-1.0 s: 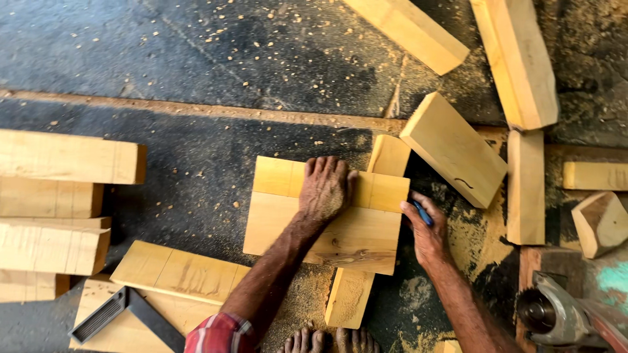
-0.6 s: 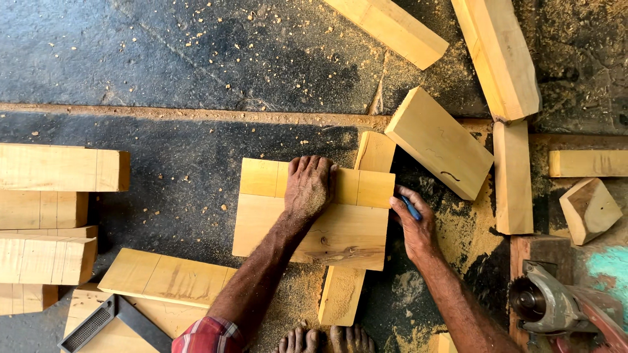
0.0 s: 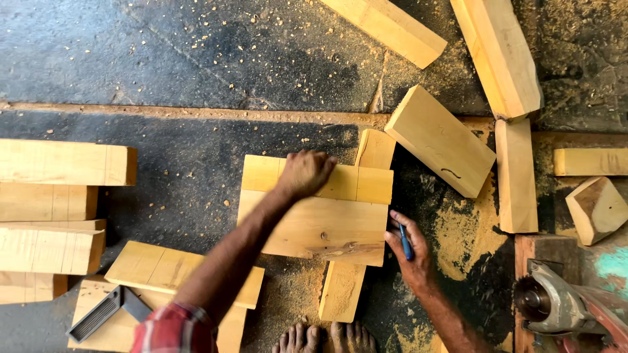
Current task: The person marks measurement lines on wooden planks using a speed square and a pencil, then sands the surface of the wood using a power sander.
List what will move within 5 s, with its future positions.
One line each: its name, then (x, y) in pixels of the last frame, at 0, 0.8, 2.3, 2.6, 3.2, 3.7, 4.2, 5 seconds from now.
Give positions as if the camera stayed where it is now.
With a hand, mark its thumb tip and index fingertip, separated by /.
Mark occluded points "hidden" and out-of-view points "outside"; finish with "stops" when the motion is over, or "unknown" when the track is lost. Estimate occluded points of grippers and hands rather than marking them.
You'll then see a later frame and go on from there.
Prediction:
blue pencil: (405, 242) (418, 248) (416, 262) (410, 263) (407, 260) (420, 282) (411, 274) (413, 270)
narrow yellow plank with pencil lines: (317, 179) (306, 171) stops
left hand: (334, 156)/(322, 168) (219, 195)/(223, 186) (229, 203)/(227, 189) (131, 334)/(155, 299) outside (299, 327)/(294, 300) (303, 326)/(304, 299) (301, 325)/(300, 300)
right hand: (387, 235)/(393, 215) (402, 238)/(404, 221) (403, 255)/(403, 238) (399, 258)/(397, 239) (395, 257)/(391, 237) (410, 273)/(404, 254) (400, 268)/(394, 249) (402, 261)/(397, 244)

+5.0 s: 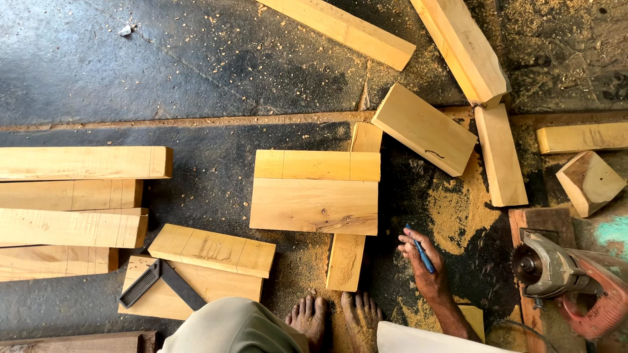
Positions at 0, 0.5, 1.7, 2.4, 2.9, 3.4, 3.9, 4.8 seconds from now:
blue pencil: (423, 255) (415, 245) (404, 211) (396, 204) (392, 205) (398, 199) (393, 177) (389, 201)
narrow yellow plank with pencil lines: (317, 166) (317, 166) (317, 166) (317, 166) (317, 166) (317, 166) (322, 162) (315, 190)
left hand: (323, 320)/(321, 295) (326, 319)/(324, 295) (256, 183)/(257, 172) (258, 188)/(255, 175) (258, 190)/(254, 176) (259, 189)/(255, 176) (264, 164)/(257, 152) (241, 193)/(244, 193)
right hand: (410, 245)/(407, 232) (402, 236)/(398, 222) (391, 207)/(394, 192) (378, 204)/(389, 185) (377, 205)/(385, 185) (382, 197)/(392, 178) (377, 176)/(388, 160) (381, 212)/(380, 191)

